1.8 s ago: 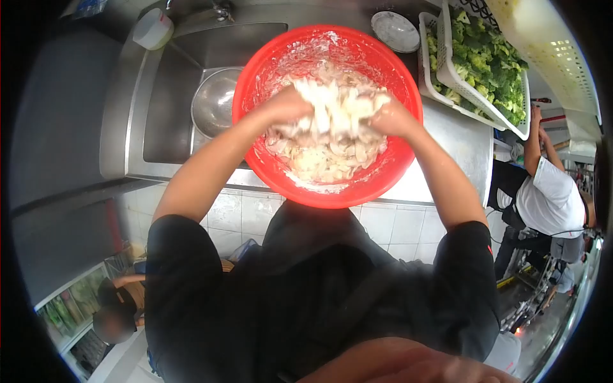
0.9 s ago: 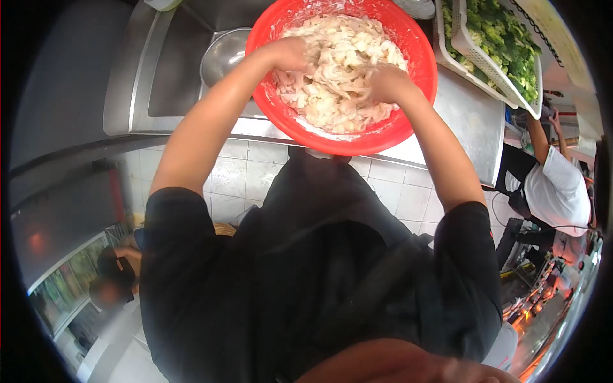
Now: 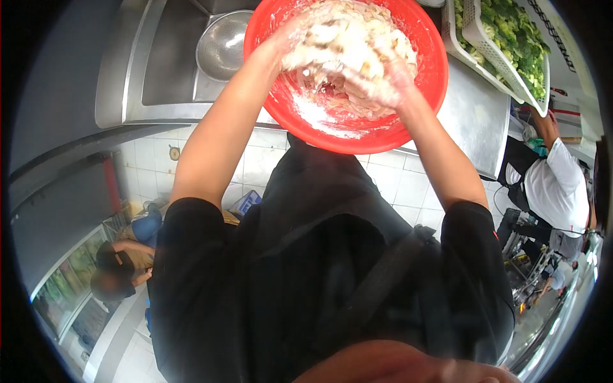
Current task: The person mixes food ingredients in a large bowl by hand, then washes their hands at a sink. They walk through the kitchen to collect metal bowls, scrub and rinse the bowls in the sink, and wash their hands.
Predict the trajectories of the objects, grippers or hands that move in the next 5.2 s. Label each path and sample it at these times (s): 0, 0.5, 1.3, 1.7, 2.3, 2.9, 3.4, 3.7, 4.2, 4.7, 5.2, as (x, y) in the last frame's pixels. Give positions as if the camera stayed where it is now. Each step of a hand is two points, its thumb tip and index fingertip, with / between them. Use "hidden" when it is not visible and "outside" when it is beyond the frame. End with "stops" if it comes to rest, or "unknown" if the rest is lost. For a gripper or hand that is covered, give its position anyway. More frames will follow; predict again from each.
batter-coated meat strips: (347, 53) (358, 57) (352, 60) (360, 56) (361, 54) (357, 49) (361, 47) (352, 49) (356, 48) (352, 59) (353, 49)
left hand: (333, 15)/(344, 29) (347, 44)/(345, 38) (338, 46)/(339, 42) (336, 48)/(336, 44) (338, 55)/(340, 46) (348, 28)/(346, 29) (349, 45)/(348, 34) (333, 43)/(334, 32) (335, 10)/(349, 17) (316, 83)/(321, 76) outside/(357, 7)
right hand: (373, 40)/(346, 44) (299, 109)/(293, 97) (379, 101)/(370, 99) (327, 119)/(323, 115) (364, 82)/(349, 71) (381, 28)/(364, 32) (391, 61)/(383, 44) (376, 41)/(372, 24) (383, 26)/(372, 24) (379, 100)/(375, 92) (373, 20)/(361, 22)

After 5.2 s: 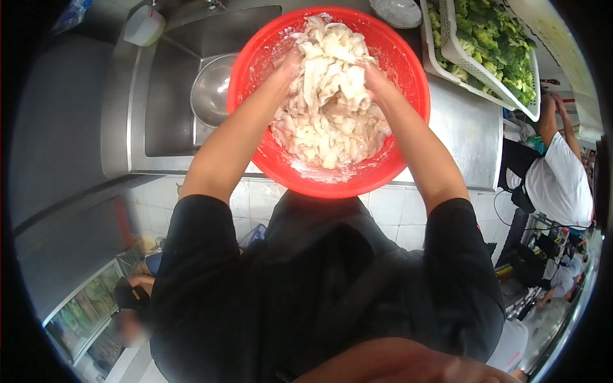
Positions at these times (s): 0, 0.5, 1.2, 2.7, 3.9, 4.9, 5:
batter-coated meat strips: (330, 94) (329, 102) stops
left hand: (314, 44)/(329, 49) (307, 120)/(298, 108) (302, 111)/(299, 101) (294, 101)/(292, 92) (312, 99)/(299, 94) (325, 131)/(330, 102) (321, 129)/(321, 112)
right hand: (346, 61)/(336, 64) (368, 115)/(378, 120) (369, 117)/(370, 110) (381, 105)/(378, 98) (349, 112)/(347, 97) (353, 122)/(339, 99) (353, 134)/(353, 121)

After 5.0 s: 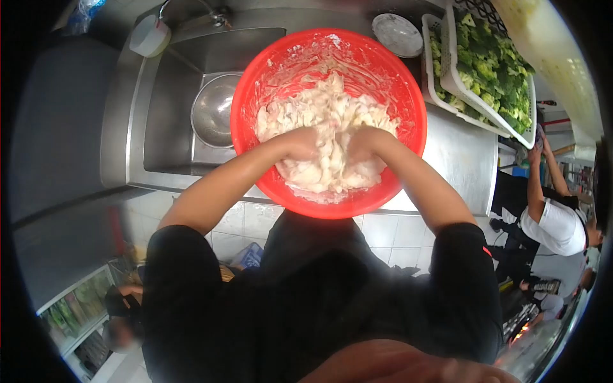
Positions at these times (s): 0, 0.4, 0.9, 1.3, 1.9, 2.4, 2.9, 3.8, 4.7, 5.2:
batter-coated meat strips: (329, 137) (330, 127) (330, 114) (327, 135) (328, 126) (328, 109) (330, 125) (334, 113) (330, 124) (330, 134)
left hand: (319, 159)/(319, 142) (296, 140)/(296, 111) (327, 62)/(329, 60) (304, 160)/(308, 143) (293, 149)/(283, 140) (308, 76)/(316, 70) (322, 134)/(317, 132) (316, 77)/(328, 73) (298, 131)/(284, 117) (298, 102)/(327, 103)
right hand: (349, 166)/(350, 152) (362, 129)/(377, 104) (349, 67)/(338, 68) (349, 150)/(339, 137) (355, 109)/(361, 92) (334, 83)/(328, 63) (343, 124)/(344, 122) (359, 92)/(352, 81) (377, 122)/(375, 105) (365, 108)/(346, 118)

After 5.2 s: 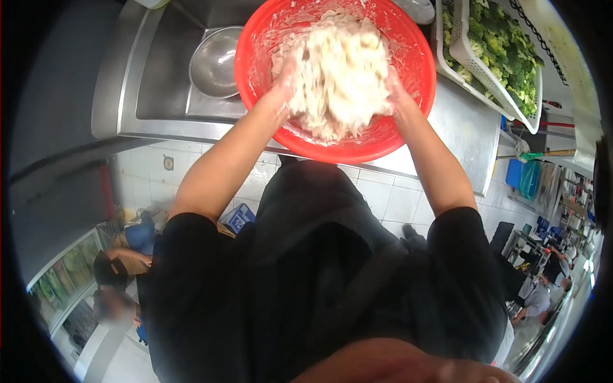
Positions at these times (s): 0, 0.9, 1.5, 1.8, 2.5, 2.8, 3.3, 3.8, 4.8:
batter-coated meat strips: (335, 77) (336, 69) (340, 65) (339, 63) (335, 73) (344, 88) (350, 87) (344, 91) (344, 91)
left hand: (307, 37)/(336, 44) (314, 71)/(324, 73) (324, 48)/(312, 44) (309, 26)/(326, 33) (329, 67)/(311, 66) (361, 78)/(341, 69) (349, 57)/(349, 50) (340, 42)/(355, 75) (342, 139)/(345, 116)
right hand: (373, 58)/(352, 68) (319, 94)/(311, 95) (362, 55)/(366, 60) (370, 37)/(346, 40) (358, 70)/(364, 65) (378, 85)/(385, 80) (369, 90)/(364, 73) (345, 99)/(361, 87) (341, 107)/(337, 87)

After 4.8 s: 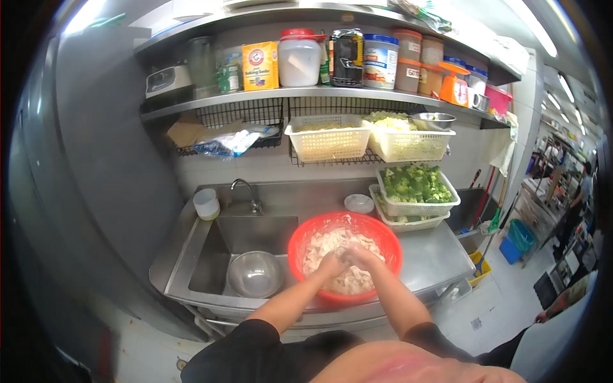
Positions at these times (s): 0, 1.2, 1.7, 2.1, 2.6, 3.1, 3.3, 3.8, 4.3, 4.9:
left hand: (352, 262)/(349, 253) (337, 242)/(344, 236) (335, 251)/(344, 250) (322, 240)/(337, 237) (260, 203)/(263, 197) (238, 215)/(244, 219) (232, 208)/(236, 212) (230, 208)/(234, 212) (230, 209)/(236, 210) (234, 202)/(239, 204)
right hand: (345, 243)/(341, 241) (333, 258)/(336, 254) (331, 250)/(336, 252) (331, 247)/(338, 242) (298, 235)/(301, 235) (223, 212)/(231, 211) (226, 206)/(227, 211) (215, 216)/(221, 214) (230, 201)/(229, 203) (232, 210)/(235, 208)

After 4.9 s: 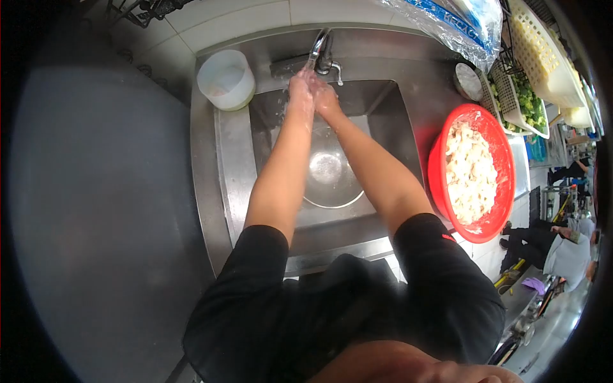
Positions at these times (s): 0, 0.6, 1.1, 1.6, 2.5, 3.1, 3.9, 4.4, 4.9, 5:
left hand: (297, 67)/(307, 68) (301, 67)/(311, 65) (301, 58)/(313, 63) (302, 62)/(311, 60) (305, 67)/(311, 61) (325, 86)/(326, 84) (319, 70)/(302, 62) (310, 72)/(313, 71) (320, 119)/(324, 117) (309, 141)/(311, 139)
right hand: (305, 87)/(304, 80) (301, 74)/(300, 66) (294, 85)/(293, 82) (306, 66)/(299, 68) (309, 67)/(301, 64) (300, 79)/(294, 83) (293, 69)/(297, 66) (306, 79)/(303, 77) (326, 99)/(322, 101) (338, 84)/(334, 88)

